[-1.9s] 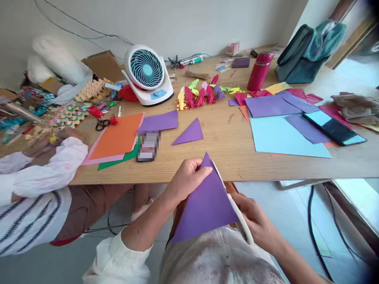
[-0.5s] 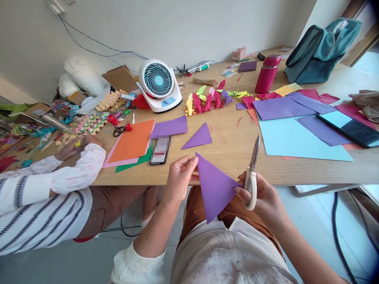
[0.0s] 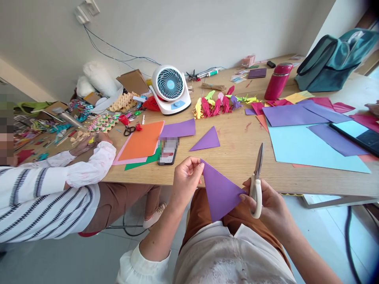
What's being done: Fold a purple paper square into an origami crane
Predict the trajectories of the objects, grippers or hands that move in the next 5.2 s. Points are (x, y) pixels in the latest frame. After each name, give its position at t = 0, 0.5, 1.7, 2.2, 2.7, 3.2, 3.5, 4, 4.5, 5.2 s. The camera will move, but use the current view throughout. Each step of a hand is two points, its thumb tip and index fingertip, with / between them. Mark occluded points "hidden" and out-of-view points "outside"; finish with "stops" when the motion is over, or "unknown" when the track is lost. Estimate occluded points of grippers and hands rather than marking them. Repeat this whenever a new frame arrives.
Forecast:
folded purple paper triangle: (220, 192) (217, 169) (224, 170) (225, 170) (223, 171) (224, 169) (222, 168) (219, 174) (229, 175) (234, 200)
white-handled scissors: (257, 183) (282, 176) (263, 169) (277, 179) (273, 196) (291, 144) stops
left hand: (205, 164)/(203, 168) (225, 145)/(226, 145) (234, 167)/(234, 150) (230, 163)/(233, 150) (230, 170)/(228, 155) (231, 172)/(229, 159) (234, 181)/(230, 162) (221, 185)/(234, 175) (220, 186)/(237, 175) (235, 180)/(236, 167)
right hand: (239, 194)/(244, 190) (266, 188)/(269, 182) (264, 182)/(265, 179) (277, 196)/(278, 193) (278, 208)/(280, 205) (295, 149)/(297, 145) (252, 186)/(254, 162) (269, 199)/(261, 198) (246, 183)/(241, 184) (240, 180)/(242, 191)

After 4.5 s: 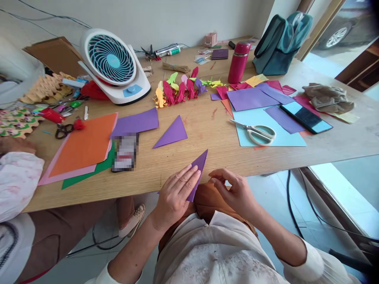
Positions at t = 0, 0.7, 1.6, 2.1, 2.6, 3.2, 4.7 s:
folded purple paper triangle: (196, 174) (202, 203) (189, 187) (188, 181) (186, 179) (201, 172) (200, 161)
left hand: (188, 187)/(203, 173) (200, 181)/(201, 166) (176, 154)/(174, 162) (172, 145)/(170, 151) (171, 145)/(170, 151) (167, 142)/(171, 149) (194, 164)/(199, 164)
right hand: (214, 178)/(210, 179) (207, 177)/(211, 187) (207, 182)/(214, 192) (210, 170)/(211, 181) (209, 172)/(210, 178) (221, 170)/(223, 179) (216, 167)/(212, 162)

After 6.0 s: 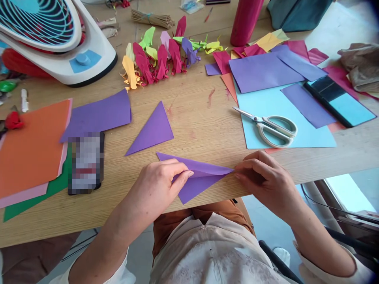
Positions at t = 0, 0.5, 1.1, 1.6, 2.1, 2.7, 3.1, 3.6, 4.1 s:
folded purple paper triangle: (196, 177) (196, 176) (197, 177) (196, 178) (196, 178) (195, 177) (194, 177) (201, 180) (201, 184)
left hand: (189, 172)/(191, 176) (188, 171)/(188, 178) (183, 164)/(181, 171) (181, 162)/(180, 167) (180, 160)/(179, 166) (180, 161)/(179, 165) (180, 161)/(180, 164) (205, 170)/(200, 165) (202, 180)/(202, 181)
right hand: (239, 172)/(236, 170) (234, 170)/(233, 172) (232, 169)/(234, 173) (232, 168)/(236, 174) (231, 168)/(235, 173) (232, 168)/(234, 171) (222, 178)/(212, 168) (222, 179)/(213, 170) (234, 182)/(232, 167)

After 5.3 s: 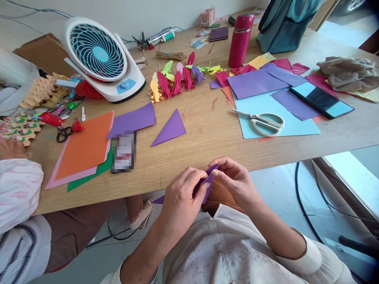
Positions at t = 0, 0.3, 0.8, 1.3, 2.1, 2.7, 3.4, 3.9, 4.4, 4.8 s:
folded purple paper triangle: (207, 181) (209, 178) (209, 179) (209, 180) (209, 186) (208, 187) (207, 184) (207, 189) stops
left hand: (205, 181)/(208, 183) (206, 183)/(212, 181) (204, 184)/(210, 184) (203, 184)/(205, 192) (203, 184)/(205, 191) (202, 183)/(202, 190) (198, 181)/(196, 187) (202, 182)/(207, 181) (201, 182)/(205, 187) (207, 179)/(206, 187)
right hand: (212, 171)/(211, 169) (217, 170)/(214, 170) (217, 169)/(212, 170) (220, 166)/(213, 171) (214, 171)/(216, 174) (220, 165)/(219, 172) (220, 165)/(218, 173) (220, 165)/(219, 171) (213, 171)/(217, 175) (213, 172)/(218, 175)

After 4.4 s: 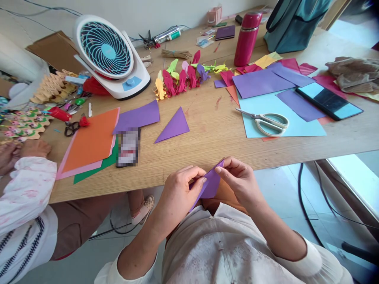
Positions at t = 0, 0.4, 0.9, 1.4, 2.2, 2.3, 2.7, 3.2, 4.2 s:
folded purple paper triangle: (209, 185) (211, 186) (211, 185) (207, 186) (206, 177) (207, 178) (207, 178) (206, 164) (203, 149)
left hand: (203, 179)/(207, 184) (209, 176)/(207, 184) (207, 178)/(205, 185) (207, 176)/(204, 182) (198, 175)/(196, 179) (197, 176)/(196, 180) (196, 174)/(195, 179) (201, 154)/(200, 158) (209, 163)/(217, 150)
right hand: (215, 168)/(218, 173) (215, 168)/(219, 173) (218, 165)/(223, 172) (218, 164)/(220, 166) (225, 161)/(227, 166) (225, 161)/(228, 165) (228, 160)/(230, 167) (231, 156)/(230, 154) (231, 161)/(223, 153)

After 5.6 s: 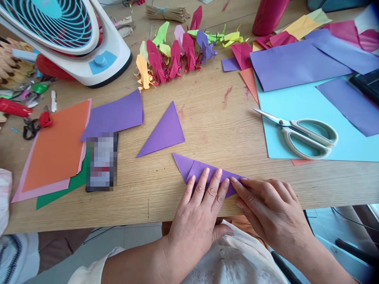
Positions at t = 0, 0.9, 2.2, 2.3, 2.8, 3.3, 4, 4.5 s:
folded purple paper triangle: (201, 174) (201, 174) (201, 174) (201, 174) (211, 181) (206, 183) (204, 200) (208, 215)
left hand: (235, 227)/(227, 180) (234, 226)/(224, 179) (256, 229)/(244, 178) (252, 228)/(238, 177) (223, 213)/(206, 170) (209, 213)/(196, 176) (173, 225)/(167, 207) (216, 250)/(207, 244)
right hand: (243, 199)/(234, 181) (241, 199)/(234, 181) (250, 206)/(251, 183) (249, 205)/(251, 182) (232, 209)/(237, 179) (235, 211)/(239, 183) (248, 226)/(243, 230) (229, 258)/(227, 250)

